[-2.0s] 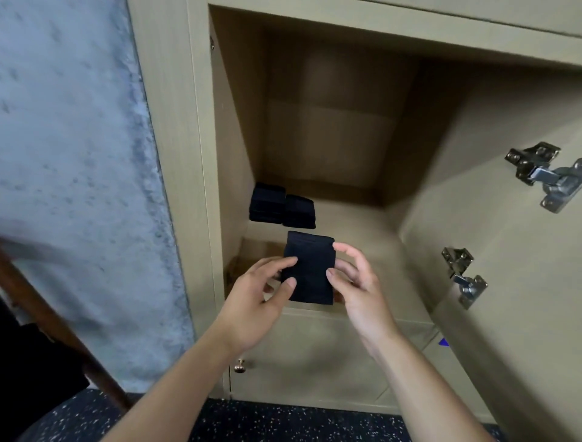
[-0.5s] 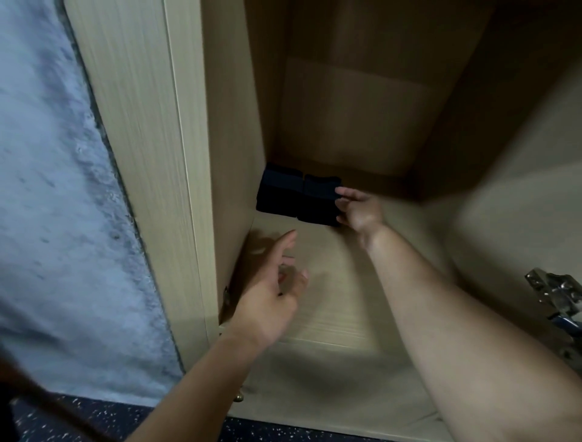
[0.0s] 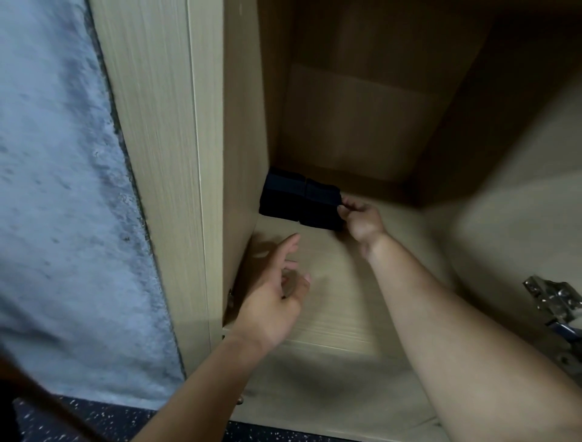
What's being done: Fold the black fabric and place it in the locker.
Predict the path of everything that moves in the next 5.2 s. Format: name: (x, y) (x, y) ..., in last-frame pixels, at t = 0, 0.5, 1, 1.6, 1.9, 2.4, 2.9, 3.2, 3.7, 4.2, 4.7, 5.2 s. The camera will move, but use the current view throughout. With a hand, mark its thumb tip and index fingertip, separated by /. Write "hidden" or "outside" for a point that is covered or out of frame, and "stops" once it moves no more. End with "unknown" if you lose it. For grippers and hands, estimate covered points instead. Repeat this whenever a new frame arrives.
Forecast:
folded black fabric: hidden hidden hidden hidden hidden hidden hidden hidden outside (313, 350) (375, 304) (368, 284)
left hand: (308, 277)/(299, 234) (304, 295)/(298, 250) (206, 353)/(219, 311) outside unknown
right hand: (337, 213)/(336, 205) (345, 257)/(351, 237) (250, 346)/(257, 303) outside outside outside outside outside outside (353, 375)/(359, 325) (396, 314)/(396, 288) (383, 301)/(376, 284)

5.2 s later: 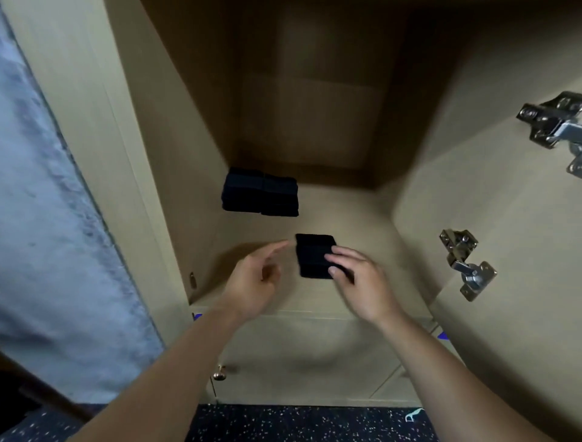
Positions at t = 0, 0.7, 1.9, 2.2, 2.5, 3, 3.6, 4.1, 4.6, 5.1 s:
folded black fabric: (316, 256) (316, 209) stops
left hand: (273, 269)/(287, 242) (280, 242)/(287, 218) (275, 245)/(282, 221) (272, 257)/(280, 230) (252, 272)/(258, 239) (106, 340)/(114, 298) outside outside outside outside
right hand: (332, 269)/(326, 256) (327, 221)/(324, 212) (321, 219)/(330, 209) (322, 241)/(333, 227) (290, 260)/(297, 242) (170, 343)/(178, 305) outside outside outside outside

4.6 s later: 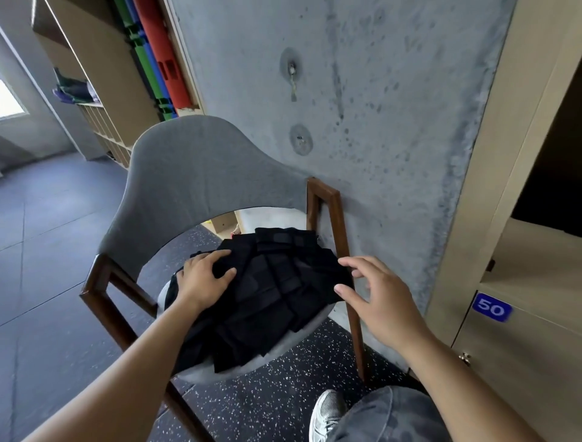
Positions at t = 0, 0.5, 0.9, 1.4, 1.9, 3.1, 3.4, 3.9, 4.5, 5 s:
folded black fabric: (227, 260) (243, 239) (362, 236) (537, 256) outside outside outside outside outside outside
left hand: (234, 267)/(229, 250) (244, 256)/(244, 235) (346, 252)/(365, 231) (489, 279)/(539, 251) outside outside outside outside outside (543, 288)/(562, 261)
right hand: (337, 285)/(338, 261) (354, 285)/(355, 260) (415, 283)/(413, 256) (559, 298)/(558, 267) outside outside outside outside outside (577, 302)/(581, 270)

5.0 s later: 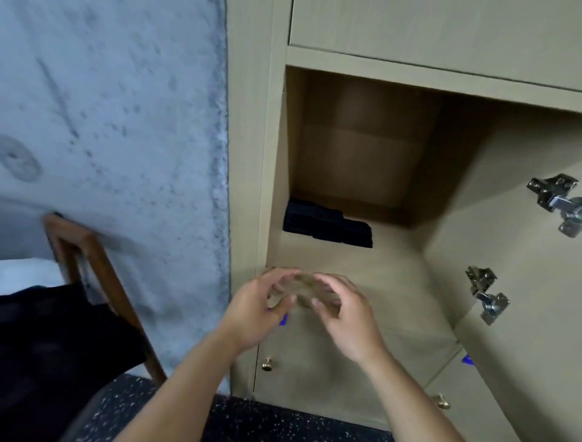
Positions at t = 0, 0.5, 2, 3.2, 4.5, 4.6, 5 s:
folded black fabric: hidden hidden outside outside (343, 277) (350, 276) (348, 272)
left hand: (294, 298)/(302, 272) (174, 352)/(181, 317) outside outside (317, 295)/(331, 261) (325, 295)/(341, 261) (330, 291)/(346, 263)
right hand: (314, 301)/(313, 275) (218, 338)/(215, 301) (78, 392)/(65, 353) (95, 384)/(86, 343) (361, 300)/(357, 274) (371, 295)/(365, 273) (363, 287)/(360, 270)

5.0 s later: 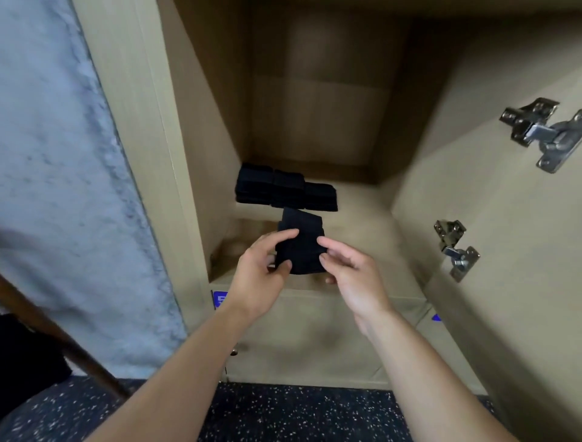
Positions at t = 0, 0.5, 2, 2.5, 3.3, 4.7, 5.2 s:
folded black fabric: (300, 242) (331, 204) (320, 191) stops
left hand: (287, 264)/(301, 231) (289, 250)/(289, 221) (290, 248)/(289, 218) (286, 243)/(286, 219) (210, 279)/(219, 255) outside outside
right hand: (323, 256)/(319, 237) (345, 217)/(347, 198) (339, 198)/(335, 192) (335, 209)/(336, 198) (236, 271)/(240, 246) outside outside

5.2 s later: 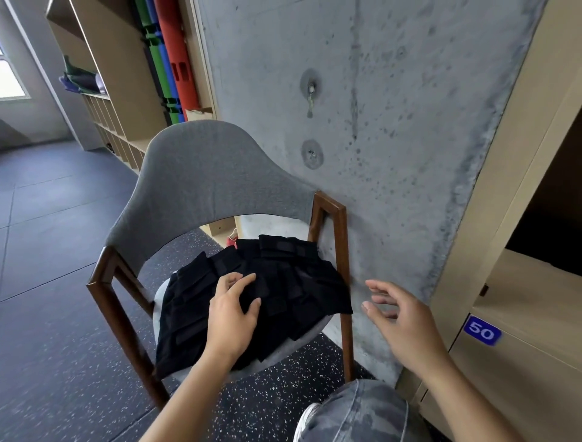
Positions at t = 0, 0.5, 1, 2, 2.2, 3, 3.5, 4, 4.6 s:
folded black fabric: (256, 283) (327, 268) (473, 281) outside outside outside outside stops
left hand: (258, 300)/(254, 275) (325, 286)/(326, 254) (465, 292)/(473, 259) outside (576, 320)/(579, 287) outside/(581, 285) stops
right hand: (364, 304)/(364, 282) (390, 301)/(392, 277) (505, 304)/(505, 271) outside outside outside outside outside outside

